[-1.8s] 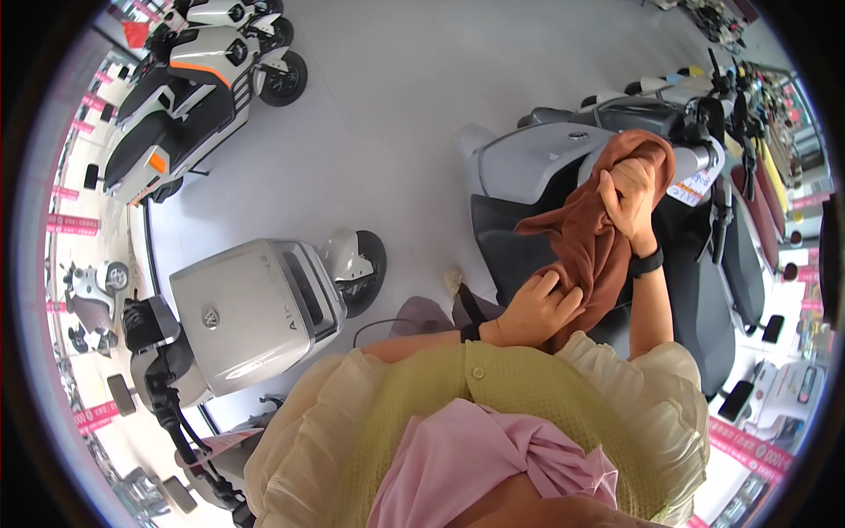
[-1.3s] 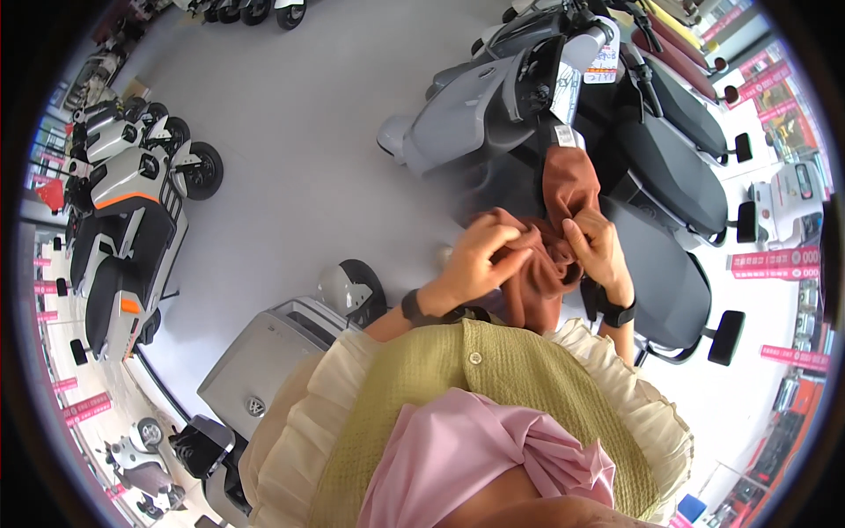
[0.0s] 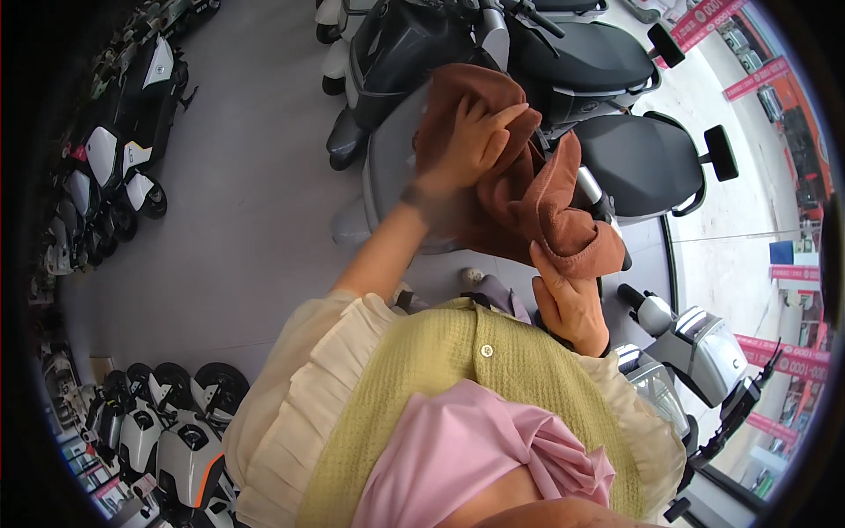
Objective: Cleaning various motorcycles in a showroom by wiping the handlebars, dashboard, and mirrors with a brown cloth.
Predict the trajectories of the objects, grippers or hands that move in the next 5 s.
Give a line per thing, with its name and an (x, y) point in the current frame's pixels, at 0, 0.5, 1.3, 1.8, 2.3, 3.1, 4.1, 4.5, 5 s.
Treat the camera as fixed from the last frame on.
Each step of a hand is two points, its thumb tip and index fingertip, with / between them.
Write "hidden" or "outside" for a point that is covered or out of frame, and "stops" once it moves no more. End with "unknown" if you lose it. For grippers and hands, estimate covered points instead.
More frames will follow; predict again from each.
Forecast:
brown cloth: (512, 182) (464, 173) (438, 184) (425, 198) (428, 167) (397, 233) (380, 191) (361, 145) (379, 36)
left hand: (509, 128)/(514, 97) (458, 138)/(449, 109) (463, 181)/(456, 143) (413, 178)/(413, 162) (443, 139)/(450, 130) (405, 262)/(409, 246) (308, 200)/(315, 192) (311, 132)/(317, 127) (341, 13)/(341, 9)
right hand: (544, 272)/(532, 239) (493, 176)/(485, 140) (477, 222)/(464, 198) (430, 232)/(425, 215) (435, 144)/(439, 112) (371, 222)/(364, 211) (447, 182)/(458, 179) (441, 137)/(465, 134) (445, 37)/(473, 39)

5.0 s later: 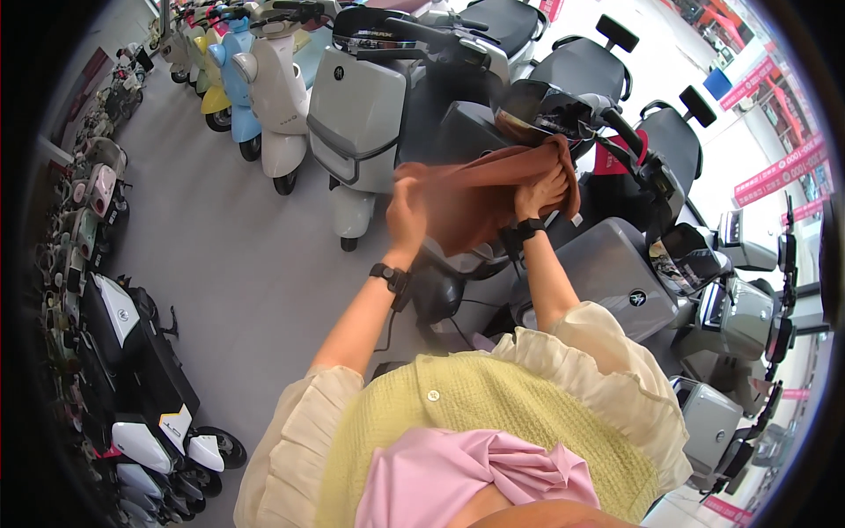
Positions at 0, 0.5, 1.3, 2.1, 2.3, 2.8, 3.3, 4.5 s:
brown cloth: (482, 195) (488, 86) (470, 70) (465, 53) (461, 55) (467, 90) (514, 149) (465, 176)
left hand: (423, 187)/(418, 180) (460, 65)/(460, 40) (456, 48)/(451, 24) (453, 42)/(454, 32) (457, 52)/(458, 21) (445, 73)/(460, 48) (523, 124)/(548, 99) (432, 198)/(439, 171)
right hand: (532, 161)/(564, 155) (517, 99)/(534, 70) (510, 59)/(516, 56) (472, 38)/(484, 37) (474, 55)/(484, 38) (513, 125)/(520, 104) (558, 150)/(590, 152) (465, 192)/(469, 165)

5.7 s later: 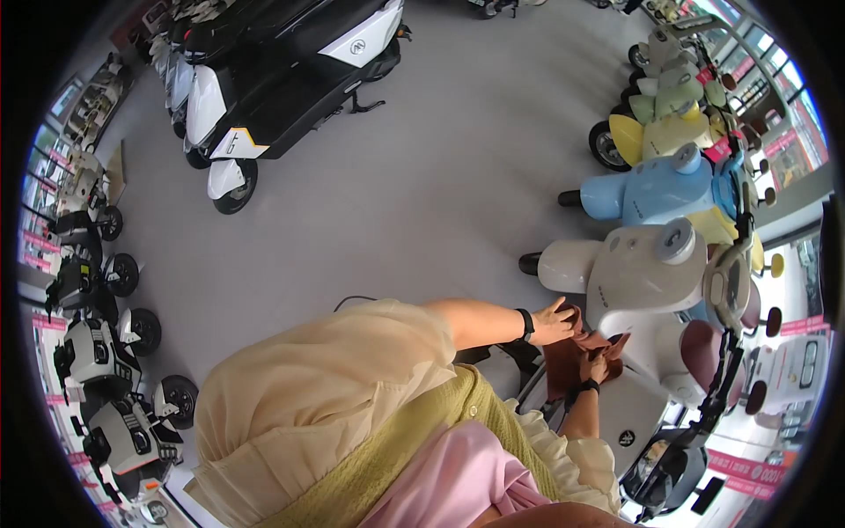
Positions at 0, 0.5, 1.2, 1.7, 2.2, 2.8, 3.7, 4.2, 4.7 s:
brown cloth: (573, 356) (430, 213) (269, 105) (224, 41) (216, 46) (220, 44) (216, 62) (230, 39) (217, 43)
left hand: (558, 337)/(569, 332) (376, 215)/(377, 206) (221, 115)/(224, 117) (211, 48)/(208, 44) (211, 44)/(205, 38) (207, 49)/(201, 48) (209, 83)/(203, 79) (227, 36)/(216, 26) (214, 44)/(202, 39)
right hand: (583, 354)/(598, 346) (442, 226)/(454, 213) (293, 66)/(296, 68) (238, 33)/(237, 21) (215, 40)/(207, 30) (203, 41)/(204, 33) (214, 70)/(207, 64) (247, 29)/(251, 16) (225, 35)/(224, 22)

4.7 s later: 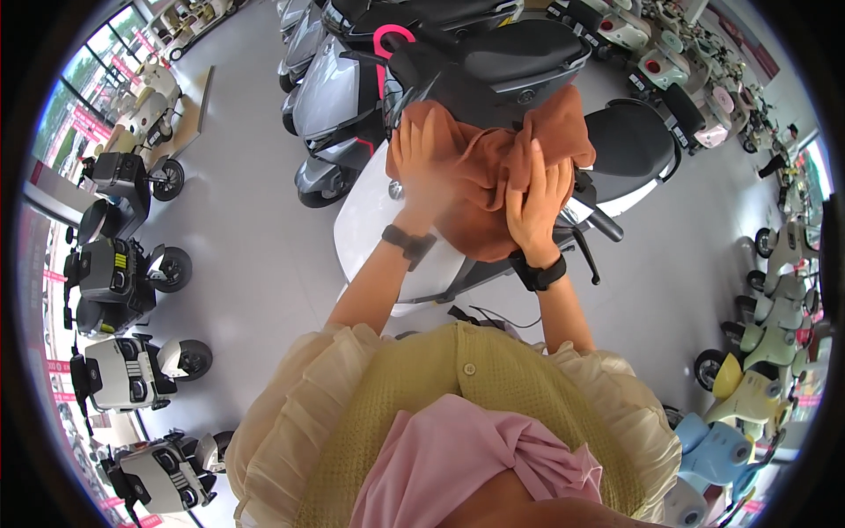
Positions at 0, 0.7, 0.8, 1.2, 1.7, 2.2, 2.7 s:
brown cloth: (486, 172) (450, 124) (444, 122) (441, 124) (448, 128) (449, 131) (433, 169)
pink hooked hang tag: (384, 53) (384, 51) (386, 50) (397, 55) (425, 46) stops
left hand: (465, 151)/(436, 111) (389, 60)/(396, 39) (388, 49)/(388, 31) (391, 43)/(398, 29) (398, 57)/(418, 47) (386, 54)/(392, 38) (406, 206)/(404, 178)
right hand: (516, 174)/(533, 139) (436, 120)/(431, 80) (437, 120)/(433, 79) (436, 130)/(431, 86) (437, 124)/(429, 81) (433, 121)/(427, 83) (420, 182)/(404, 149)

